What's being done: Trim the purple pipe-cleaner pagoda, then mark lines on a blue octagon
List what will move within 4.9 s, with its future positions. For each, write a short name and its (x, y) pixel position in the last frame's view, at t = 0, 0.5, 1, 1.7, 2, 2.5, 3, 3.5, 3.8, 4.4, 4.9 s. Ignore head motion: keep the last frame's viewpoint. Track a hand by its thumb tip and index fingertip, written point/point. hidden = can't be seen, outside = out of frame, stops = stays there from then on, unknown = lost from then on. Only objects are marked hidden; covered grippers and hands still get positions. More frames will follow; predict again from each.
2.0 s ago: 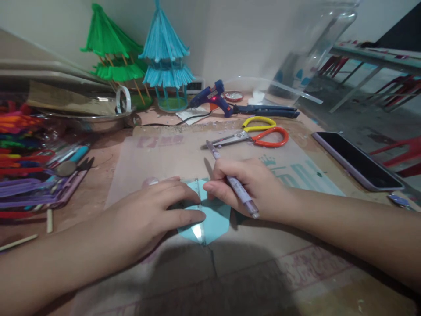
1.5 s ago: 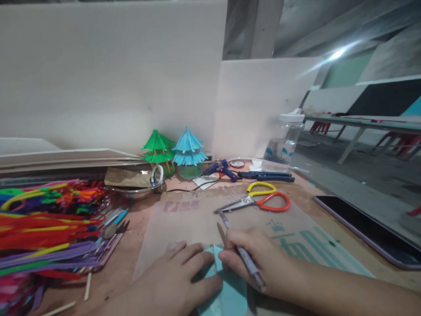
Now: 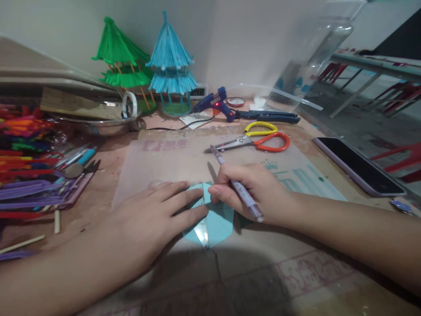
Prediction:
purple pen: (237, 185) (237, 185) (238, 184) (237, 184) (237, 184) (238, 185) (243, 160) (251, 167) stops
left hand: (169, 216)/(207, 211) (170, 214)/(208, 208) (168, 214)/(209, 207) (178, 214)/(202, 205) (177, 215)/(197, 212) (172, 215)/(191, 216) (167, 214)/(201, 210) (175, 225)/(205, 212) (176, 225)/(203, 213) (173, 225)/(204, 209) (171, 225)/(203, 208)
right hand: (208, 190)/(221, 198) (207, 190)/(222, 198) (207, 190)/(223, 199) (208, 190)/(224, 199) (207, 191)/(224, 198) (207, 190)/(223, 198) (220, 152)/(207, 160) (210, 176)/(223, 174) stops

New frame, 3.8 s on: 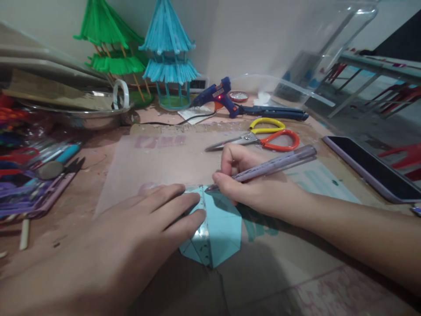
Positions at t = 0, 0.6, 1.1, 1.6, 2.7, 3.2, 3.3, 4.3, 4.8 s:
purple pen: (262, 169) (260, 170) (262, 170) (295, 177) (253, 231) (247, 225) (247, 225) (236, 208) (221, 212)
clear triangular ruler: (201, 230) (200, 230) (200, 228) (192, 226) (197, 244) (197, 244) (197, 244) (176, 238) (166, 235)
light blue paper octagon: (210, 226) (210, 226) (210, 226) (210, 226) (207, 224) (208, 223) (207, 223) (202, 220) (196, 211)
left hand: (172, 237)/(205, 222) (169, 238)/(206, 218) (166, 237)/(205, 217) (182, 232)/(175, 227) (195, 209)/(200, 196) (201, 197)/(196, 196) (202, 195)/(196, 195) unknown
right hand: (210, 180)/(229, 178) (210, 180)/(228, 178) (211, 180)/(228, 178) (223, 159)/(223, 168) (242, 245)/(236, 223) (236, 238)/(232, 218) (235, 239)/(232, 217) (210, 211)/(209, 198) (200, 231)/(198, 204)

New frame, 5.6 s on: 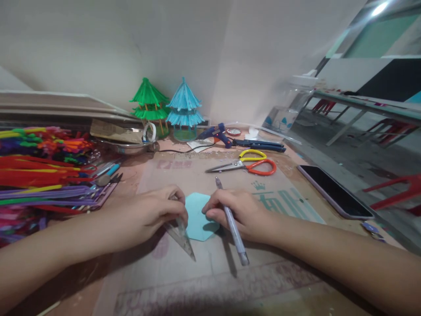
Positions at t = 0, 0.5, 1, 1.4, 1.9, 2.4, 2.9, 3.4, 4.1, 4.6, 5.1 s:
clear triangular ruler: (179, 233) (194, 223) (192, 221) (194, 219) stops
left hand: (176, 212)/(184, 229) (193, 225)/(198, 205) (192, 225)/(183, 218) (192, 222)/(190, 217) (194, 220)/(188, 219) (196, 220)/(192, 216) (195, 221)/(194, 217) (196, 220)/(194, 214) stops

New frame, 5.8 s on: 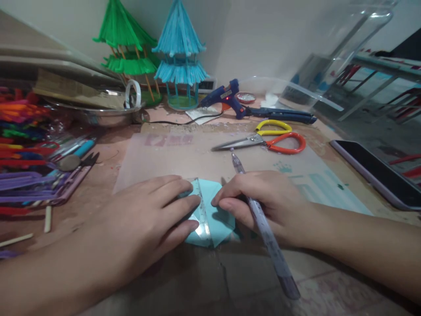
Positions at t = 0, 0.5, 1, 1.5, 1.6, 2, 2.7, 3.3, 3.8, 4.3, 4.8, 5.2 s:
purple pen: (263, 225) (303, 158) (293, 154) (255, 154) (255, 154) (252, 153) stops
right hand: (217, 202)/(222, 211) (225, 159)/(222, 163) (219, 165)/(220, 166) (200, 160)/(213, 161) (199, 161)/(212, 161) (201, 154)/(210, 160) (202, 154)/(211, 160) stops

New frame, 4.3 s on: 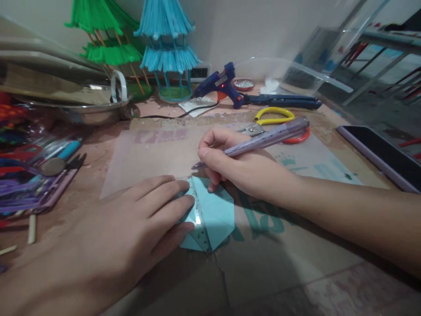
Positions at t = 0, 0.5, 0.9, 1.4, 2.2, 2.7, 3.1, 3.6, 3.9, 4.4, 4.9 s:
purple pen: (251, 145) (250, 146) (248, 146) (249, 146) (250, 146) (252, 146) (248, 148) (254, 148) (253, 149) (244, 153) (241, 155)
right hand: (193, 153)/(204, 158) (193, 153)/(203, 158) (194, 155)/(203, 159) (194, 154)/(202, 158) (194, 153)/(202, 156) (194, 154)/(203, 156) (195, 155)/(210, 163) (194, 155)/(210, 161) (192, 156)/(206, 161) (189, 160)/(211, 167) (190, 163)/(210, 170)

